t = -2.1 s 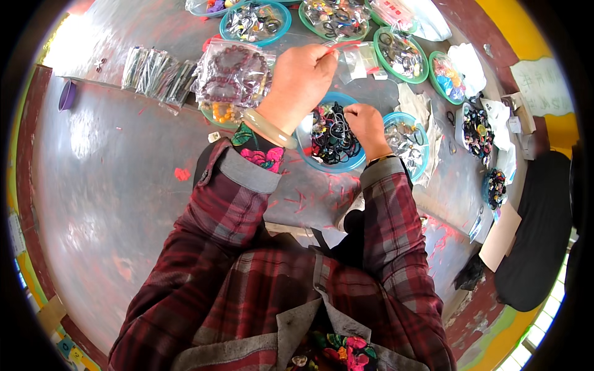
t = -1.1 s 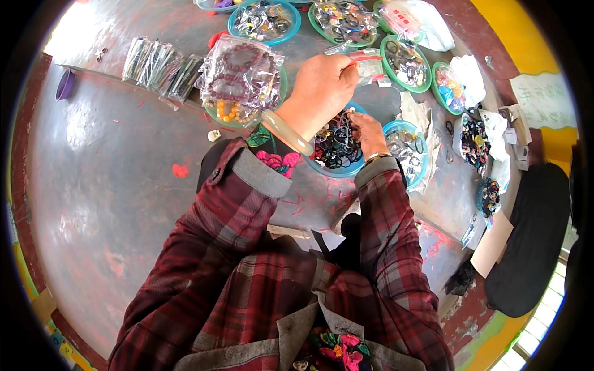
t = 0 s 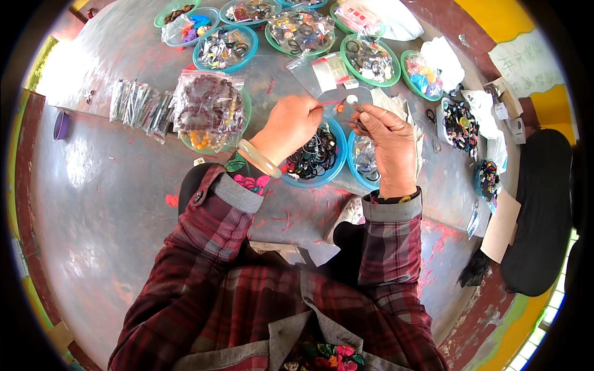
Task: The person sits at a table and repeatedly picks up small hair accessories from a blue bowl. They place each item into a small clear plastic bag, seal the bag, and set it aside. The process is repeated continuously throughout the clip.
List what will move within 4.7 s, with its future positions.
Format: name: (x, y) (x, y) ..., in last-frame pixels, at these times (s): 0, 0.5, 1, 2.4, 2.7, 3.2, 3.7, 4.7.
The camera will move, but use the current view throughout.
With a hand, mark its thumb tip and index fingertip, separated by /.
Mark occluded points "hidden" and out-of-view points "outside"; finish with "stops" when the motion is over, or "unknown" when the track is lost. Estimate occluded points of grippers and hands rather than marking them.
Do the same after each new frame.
small clear plastic bag: (329, 113) (329, 132) (327, 138) (325, 140) (327, 139) (327, 131) stops
black hair tie with white and orange beads: (349, 105) (339, 125) (336, 134) (335, 133) (334, 134) (330, 131) stops
thin red adhesive backing strip: (329, 103) (327, 123) (331, 124) (334, 119) (335, 116) (337, 106) stops
left hand: (321, 109)/(319, 109) (328, 130)/(323, 128) (328, 131)/(328, 127) (331, 122)/(335, 127) (332, 118)/(338, 125) (329, 107)/(335, 115) stops
right hand: (366, 116)/(360, 107) (357, 127)/(349, 117) (351, 131)/(343, 126) (350, 128)/(346, 121) (347, 131)/(341, 122) (347, 130)/(342, 118) (344, 132)/(343, 123) (340, 129)/(339, 114)

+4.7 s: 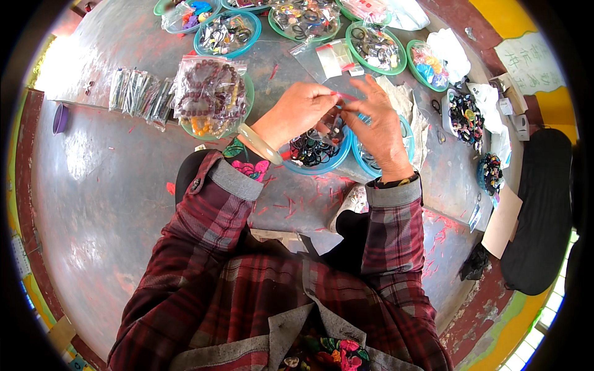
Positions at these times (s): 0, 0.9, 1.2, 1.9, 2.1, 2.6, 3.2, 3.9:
small clear plastic bag: (332, 119) (346, 92) (344, 93) (352, 93) (364, 89) (370, 94) (346, 100) (343, 99)
black hair tie with white and orange beads: (334, 121) (339, 113) (338, 108) (345, 114) (353, 109) (361, 108) (343, 113) (339, 114)
thin red adhesive backing strip: (344, 96) (353, 72) (348, 71) (362, 73) (382, 74) (390, 78) (350, 78) (346, 79)
left hand: (336, 97)/(340, 102) (338, 89)/(343, 94) (334, 87)/(339, 93) (340, 97)/(342, 100) (343, 108)/(342, 110) (346, 111)/(346, 114) (335, 93)/(340, 94) (329, 84)/(336, 86)
right hand: (348, 115)/(346, 101) (363, 97)/(357, 98) (362, 95)/(355, 96) (368, 94)/(360, 96) (380, 92)/(373, 93) (388, 93)/(379, 93) (359, 94)/(352, 101) (361, 94)/(356, 98)

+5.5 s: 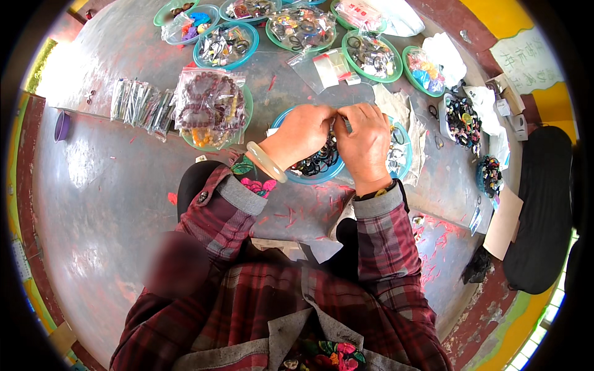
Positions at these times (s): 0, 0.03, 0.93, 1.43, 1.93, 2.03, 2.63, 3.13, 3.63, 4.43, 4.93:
black hair tie with white and orange beads: hidden hidden hidden hidden hidden hidden hidden (324, 123) (334, 129) (327, 126) (338, 126)
thin red adhesive backing strip: hidden hidden hidden (339, 115) (338, 113) (338, 113) (352, 119) (420, 194) hidden hidden hidden
left hand: (328, 121)/(336, 115) (328, 121)/(335, 116) (327, 125)/(334, 123) (334, 121)/(335, 117) (332, 119)/(335, 116) (333, 120)/(336, 116) (335, 118)/(337, 115) (329, 107)/(332, 108) (338, 112)/(341, 114) (330, 113)/(333, 115) (339, 114)/(343, 116)
right hand: (343, 117)/(346, 117) (343, 117)/(346, 117) (340, 123)/(344, 122) (347, 117)/(345, 114) (343, 117)/(347, 116) (343, 117)/(347, 117) (361, 118)/(362, 116) (433, 195)/(430, 195) (402, 289)/(400, 289) (395, 269)/(393, 266) (412, 214)/(415, 198)

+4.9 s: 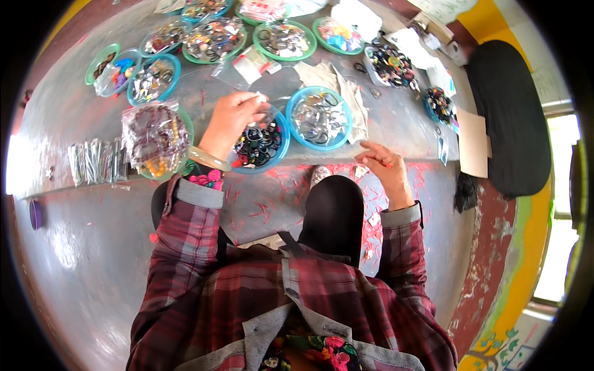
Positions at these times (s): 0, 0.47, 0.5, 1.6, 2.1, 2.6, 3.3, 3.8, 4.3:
left hand: (259, 98)/(265, 99) (253, 93)/(262, 94) (255, 93)/(263, 94) (241, 88)/(252, 90) (254, 96)/(260, 92) (252, 95)/(258, 94) (237, 87)/(250, 87) (243, 92)/(248, 93) (251, 92)/(257, 92)
right hand: (364, 158)/(361, 144) (379, 198)/(377, 194) (376, 208)/(379, 205) (266, 98)/(265, 92) (277, 91)/(276, 89) (275, 97)/(271, 90) (278, 91)/(270, 89) (275, 84)/(271, 73) (266, 97)/(264, 93)

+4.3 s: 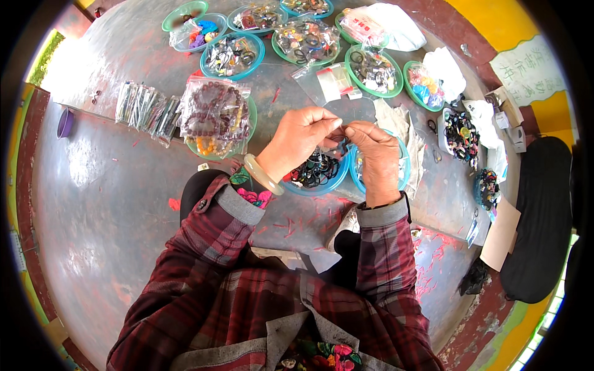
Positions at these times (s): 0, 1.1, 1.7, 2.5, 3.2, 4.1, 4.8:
small clear plastic bag: (339, 141) (334, 130) (337, 122) (345, 144) (352, 141) (334, 132) (331, 133)
black hair tie with white and orange beads: (340, 140) (334, 137) (340, 121) (346, 146) (354, 142) (335, 136) (330, 132)
left hand: (337, 121)/(342, 123) (322, 111)/(326, 117) (314, 107)/(322, 113) (341, 141)/(341, 135) (338, 139)/(338, 142) (329, 117)/(331, 126) (324, 110)/(326, 113)
right hand: (349, 132)/(348, 126) (364, 126)/(361, 123) (353, 135)/(356, 121) (351, 130)/(350, 128) (372, 123)/(368, 122) (366, 122)/(360, 124) (344, 129)/(343, 134)

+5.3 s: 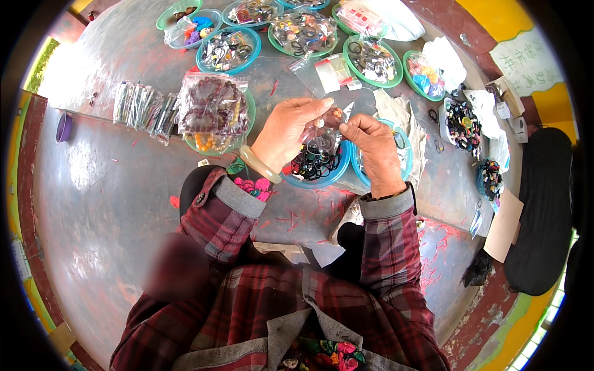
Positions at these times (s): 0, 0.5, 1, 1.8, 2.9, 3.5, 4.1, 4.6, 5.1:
small clear plastic bag: (326, 130) (330, 127) (333, 128) (324, 128) (317, 119) (330, 125) (330, 130) (343, 118) (346, 122)
black hair tie with white and orange beads: (326, 125) (331, 127) (334, 124) (323, 127) (315, 121) (330, 125) (328, 129) (343, 119) (346, 126)
left hand: (323, 101)/(332, 107) (331, 107)/(337, 114) (328, 106)/(333, 113) (320, 100)/(329, 106) (302, 87)/(315, 93) (323, 101)/(335, 107) (327, 103)/(339, 111) (325, 109)/(332, 113) (330, 115)/(336, 113)
right hand: (342, 126)/(344, 133) (351, 116)/(350, 119) (359, 111)/(355, 115) (340, 124)/(338, 129) (337, 122)/(341, 134) (344, 121)/(340, 120) (343, 124)/(338, 122) (363, 114)/(360, 111) (357, 116)/(357, 116)

